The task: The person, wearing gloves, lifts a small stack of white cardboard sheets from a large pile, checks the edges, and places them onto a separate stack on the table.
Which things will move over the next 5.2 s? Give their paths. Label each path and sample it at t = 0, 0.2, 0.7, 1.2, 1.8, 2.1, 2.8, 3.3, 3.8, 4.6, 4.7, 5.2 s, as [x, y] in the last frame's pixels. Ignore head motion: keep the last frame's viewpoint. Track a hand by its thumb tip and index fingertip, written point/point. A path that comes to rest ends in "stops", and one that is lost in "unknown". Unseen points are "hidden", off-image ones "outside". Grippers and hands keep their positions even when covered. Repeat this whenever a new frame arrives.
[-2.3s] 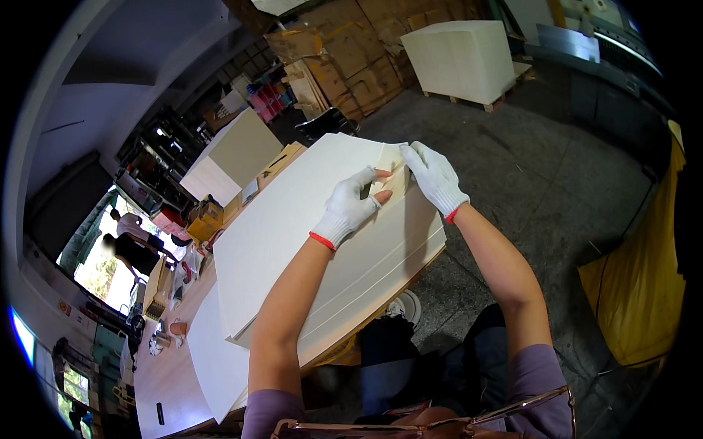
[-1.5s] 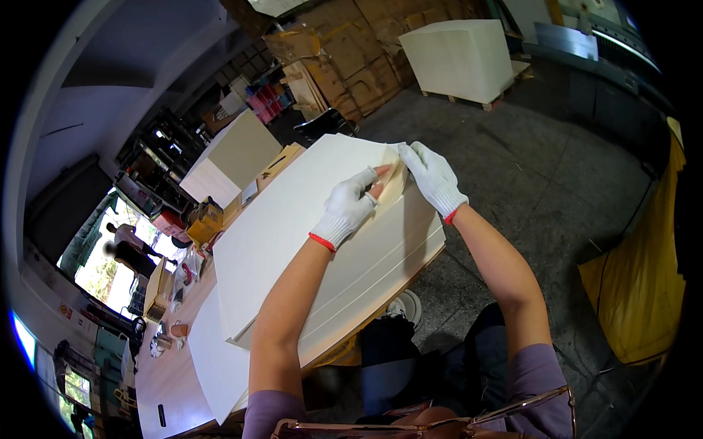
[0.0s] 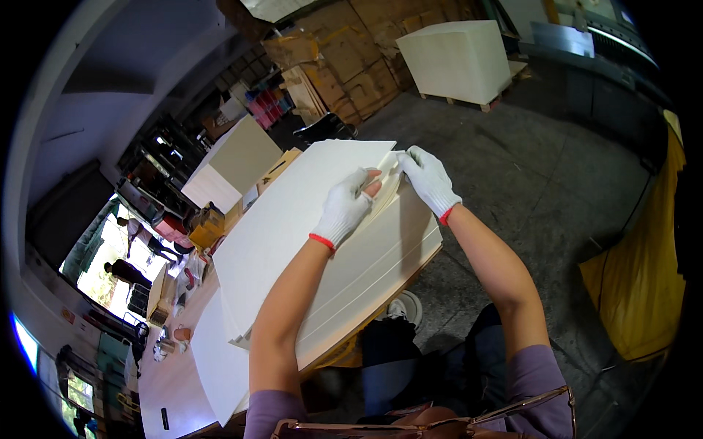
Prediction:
right hand: [400, 155]/[404, 167] [399, 155]/[403, 168] [397, 155]/[406, 169] [404, 168]/[420, 173] [395, 154]/[405, 169] [396, 155]/[406, 169] [398, 156]/[407, 167] [398, 163]/[407, 171] [399, 159]/[401, 168] [393, 167]/[402, 164] [394, 159]/[399, 165] [398, 157]/[408, 172]

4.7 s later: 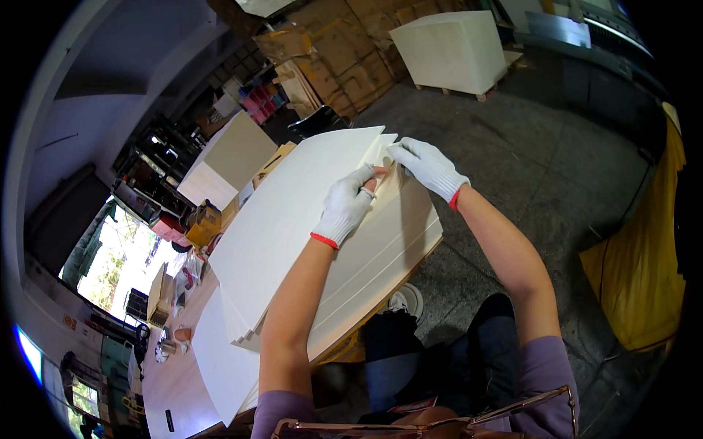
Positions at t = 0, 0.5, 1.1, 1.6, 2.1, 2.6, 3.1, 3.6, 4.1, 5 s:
fanned bunch of white cardboard sheets: [282, 211] [281, 212] [281, 211] [281, 211] [278, 221] [279, 221] [355, 297] [306, 321] [179, 345] [217, 352]
left hand: [374, 183]/[381, 174] [380, 189]/[378, 173] [380, 188]/[380, 174] [385, 192]/[383, 175] [369, 187]/[365, 154] [320, 310]/[315, 302] [262, 345]/[284, 327] [255, 377]/[253, 365] [210, 411]/[209, 400] [230, 409]/[231, 404]
right hand: [392, 150]/[397, 156] [395, 148]/[405, 163] [397, 147]/[406, 164] [396, 149]/[408, 162] [376, 144]/[371, 153] [310, 215]/[310, 216] [457, 233]/[447, 233] [387, 249]/[379, 244] [222, 370]/[223, 358] [275, 374]/[272, 376]

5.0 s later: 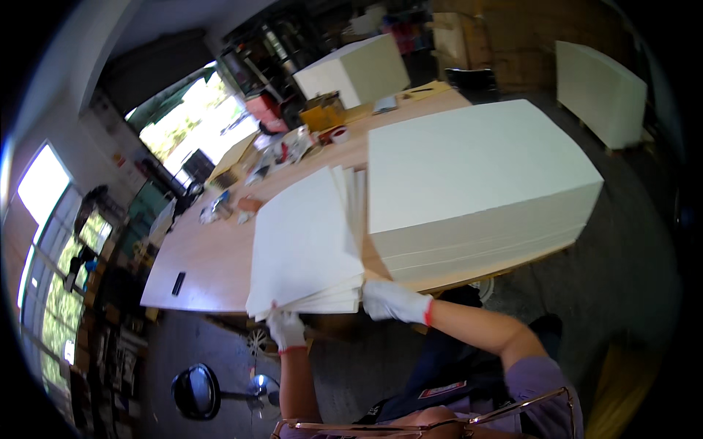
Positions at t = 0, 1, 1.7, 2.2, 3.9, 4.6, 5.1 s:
fanned bunch of white cardboard sheets: [475, 162] [475, 162] [479, 148] stops
left hand: [272, 303]/[273, 297] [561, 171]/[558, 161] [569, 178]/[569, 157] [567, 175]/[569, 161] [570, 178]/[576, 159] [569, 174]/[571, 154] [568, 166]/[572, 162]
right hand: [367, 289]/[357, 290] [585, 162]/[592, 166] [596, 147]/[588, 162] [593, 150]/[589, 163] [593, 151]/[589, 165] [595, 153]/[587, 163] [586, 164]/[591, 163]

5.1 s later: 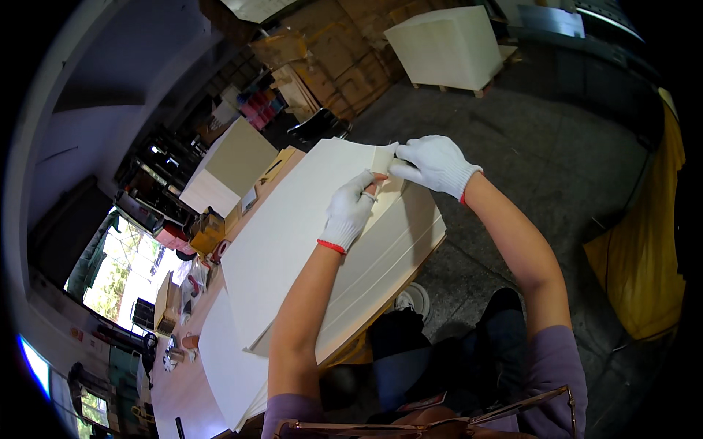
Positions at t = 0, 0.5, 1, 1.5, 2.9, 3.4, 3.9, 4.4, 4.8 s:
left hand: [375, 186]/[382, 175] [386, 196]/[382, 180] [380, 190]/[384, 176] [376, 187]/[380, 171] [378, 192]/[377, 176] [384, 194]/[378, 170] [385, 199]/[384, 182] [378, 191]/[383, 178] [381, 190]/[383, 176]
right hand: [393, 168]/[406, 158] [396, 151]/[401, 159] [396, 153]/[400, 159] [395, 153]/[402, 162] [394, 150]/[400, 163] [398, 152]/[404, 164] stops

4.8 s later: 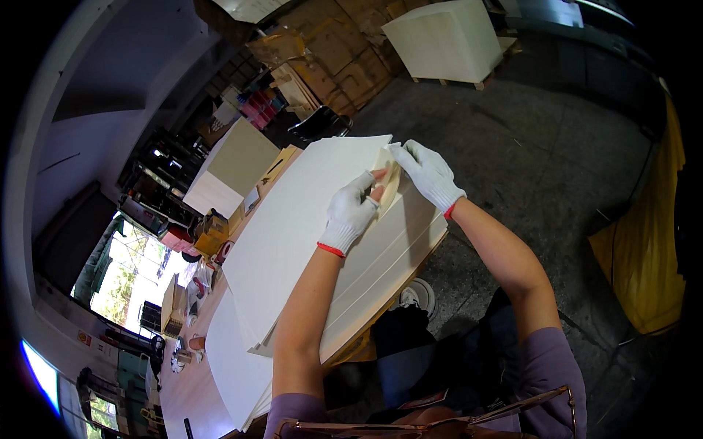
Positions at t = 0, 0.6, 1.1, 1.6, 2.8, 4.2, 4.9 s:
fanned bunch of white cardboard sheets: [292, 219] [292, 219] [290, 219] [289, 217] [293, 215] [294, 214] [280, 231]
left hand: [380, 187]/[382, 173] [387, 202]/[387, 176] [381, 191]/[381, 170] [382, 190]/[380, 174] [389, 195]/[386, 180] [392, 195]/[389, 179] [372, 218]/[369, 193]
right hand: [396, 150]/[403, 161] [401, 147]/[411, 157] [406, 178]/[421, 172] [393, 153]/[402, 164] [399, 153]/[404, 160] [399, 155]/[408, 165] [357, 172]/[353, 179]

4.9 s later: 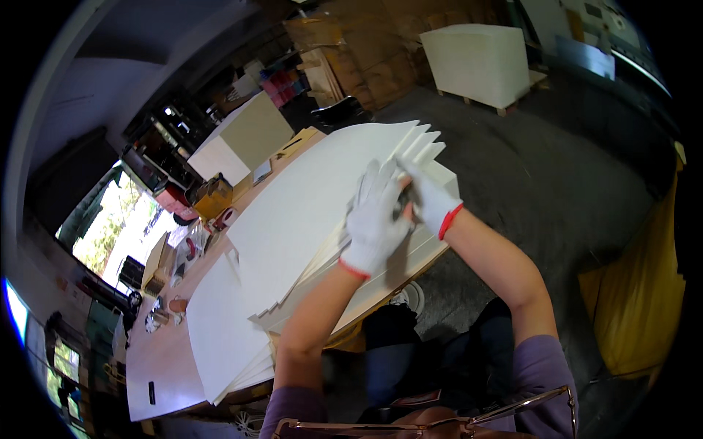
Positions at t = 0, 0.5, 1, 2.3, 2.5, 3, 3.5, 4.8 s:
fanned bunch of white cardboard sheets: [305, 200] [318, 216] [371, 284] [213, 333] [208, 335] [219, 325] stops
left hand: [404, 204]/[408, 180] [356, 298]/[354, 276] [309, 329]/[314, 317] [227, 374]/[228, 368] [225, 388]/[226, 379] [334, 321]/[326, 298] [406, 187]/[406, 178] [408, 187]/[410, 168]
right hand: [394, 160]/[387, 166] [377, 205]/[372, 207] [500, 233]/[484, 238] [253, 324]/[258, 327] [261, 335]/[262, 337] [409, 217]/[406, 219] [435, 177]/[452, 175] [432, 153]/[434, 164]

